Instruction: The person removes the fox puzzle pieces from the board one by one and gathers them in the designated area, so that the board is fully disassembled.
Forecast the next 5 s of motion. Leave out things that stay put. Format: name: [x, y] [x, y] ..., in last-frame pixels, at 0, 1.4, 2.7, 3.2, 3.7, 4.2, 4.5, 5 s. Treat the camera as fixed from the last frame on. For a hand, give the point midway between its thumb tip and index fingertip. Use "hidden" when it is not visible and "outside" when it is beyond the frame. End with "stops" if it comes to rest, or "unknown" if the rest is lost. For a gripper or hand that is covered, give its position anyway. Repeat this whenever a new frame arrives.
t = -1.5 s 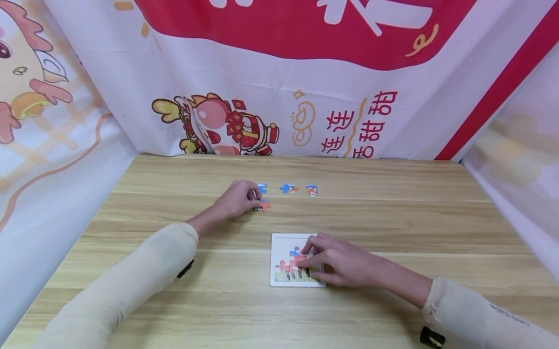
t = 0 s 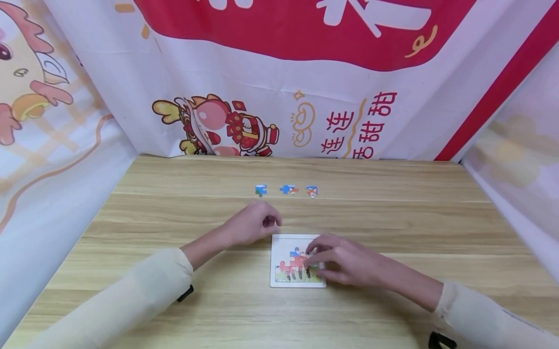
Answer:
orange puzzle piece with blue corner: [297, 259] [298, 259] [298, 259] [298, 259] [299, 259] [298, 253] [293, 242] [291, 227]
left hand: [277, 228] [293, 253] [292, 253] [292, 253] [292, 250] [293, 244] [290, 232] [287, 219]
right hand: [306, 271] [304, 283] stops

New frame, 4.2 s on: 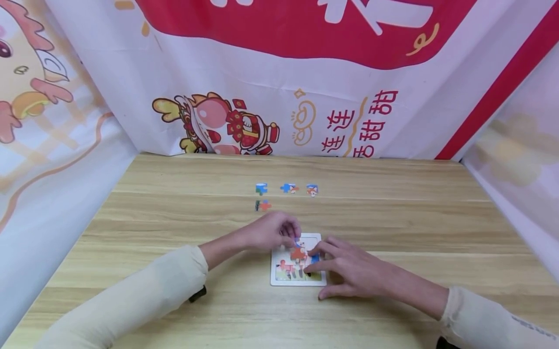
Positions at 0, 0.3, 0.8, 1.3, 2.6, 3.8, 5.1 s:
orange puzzle piece with blue corner: [299, 252] [294, 241] [291, 225] [289, 215] [289, 207] stops
left hand: [293, 243] [290, 231] [288, 217] [286, 207] [286, 200] [287, 212] [296, 269]
right hand: [305, 282] [305, 282] [305, 283] [305, 283] [305, 283] [304, 283] [308, 256]

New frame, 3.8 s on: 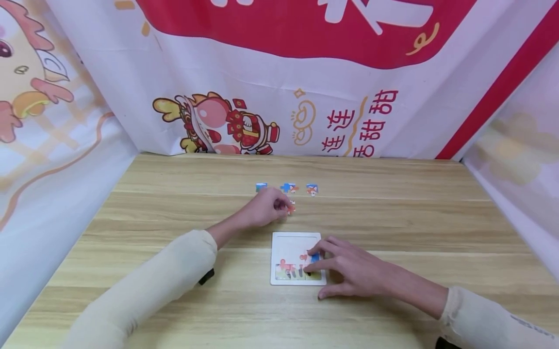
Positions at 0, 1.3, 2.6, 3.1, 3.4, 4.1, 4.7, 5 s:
blue, white and orange puzzle piece: [312, 258] [313, 257] [311, 256] [311, 256] [310, 256] [311, 254] [316, 233] [317, 221]
left hand: [287, 212] [296, 269] stops
right hand: [305, 282] [308, 256] [304, 255] [306, 252] [305, 252] [307, 247] [312, 228] [312, 215]

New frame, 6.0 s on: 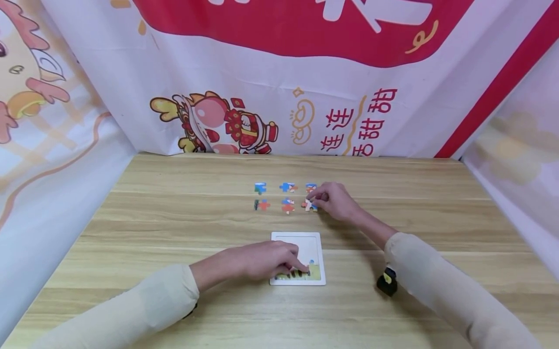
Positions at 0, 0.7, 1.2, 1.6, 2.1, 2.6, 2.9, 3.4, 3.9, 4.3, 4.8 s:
left hand: [296, 272] [295, 272] [296, 273] [296, 273] [288, 267] [284, 269] [282, 270] [281, 268] stops
right hand: [306, 200] [306, 202] [306, 202] [308, 208] [309, 230] [301, 268] [300, 275] stops

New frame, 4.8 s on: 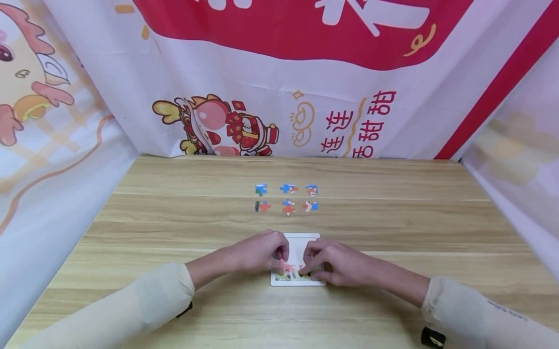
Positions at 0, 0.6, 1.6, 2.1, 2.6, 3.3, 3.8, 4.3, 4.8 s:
orange and yellow-green corner puzzle piece: [283, 271] [283, 270] [279, 250] [265, 231] [261, 225] stops
left hand: [280, 266] [279, 266] [278, 243] [265, 225] [261, 219] [260, 221] [260, 221] [265, 228] [279, 245]

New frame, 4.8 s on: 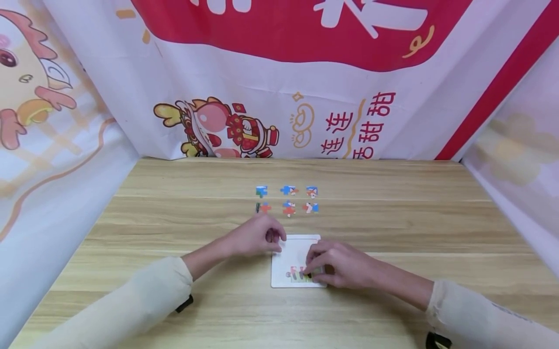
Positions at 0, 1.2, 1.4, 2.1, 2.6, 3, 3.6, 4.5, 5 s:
yellow-green puzzle piece with fox legs: [297, 274] [298, 274] [298, 274] [298, 275] [299, 274] [298, 270] [295, 249] [291, 224] [291, 224]
left hand: [279, 246] [289, 272] [290, 274] [291, 274] [291, 273] [293, 262] [291, 242] [286, 220] [285, 223]

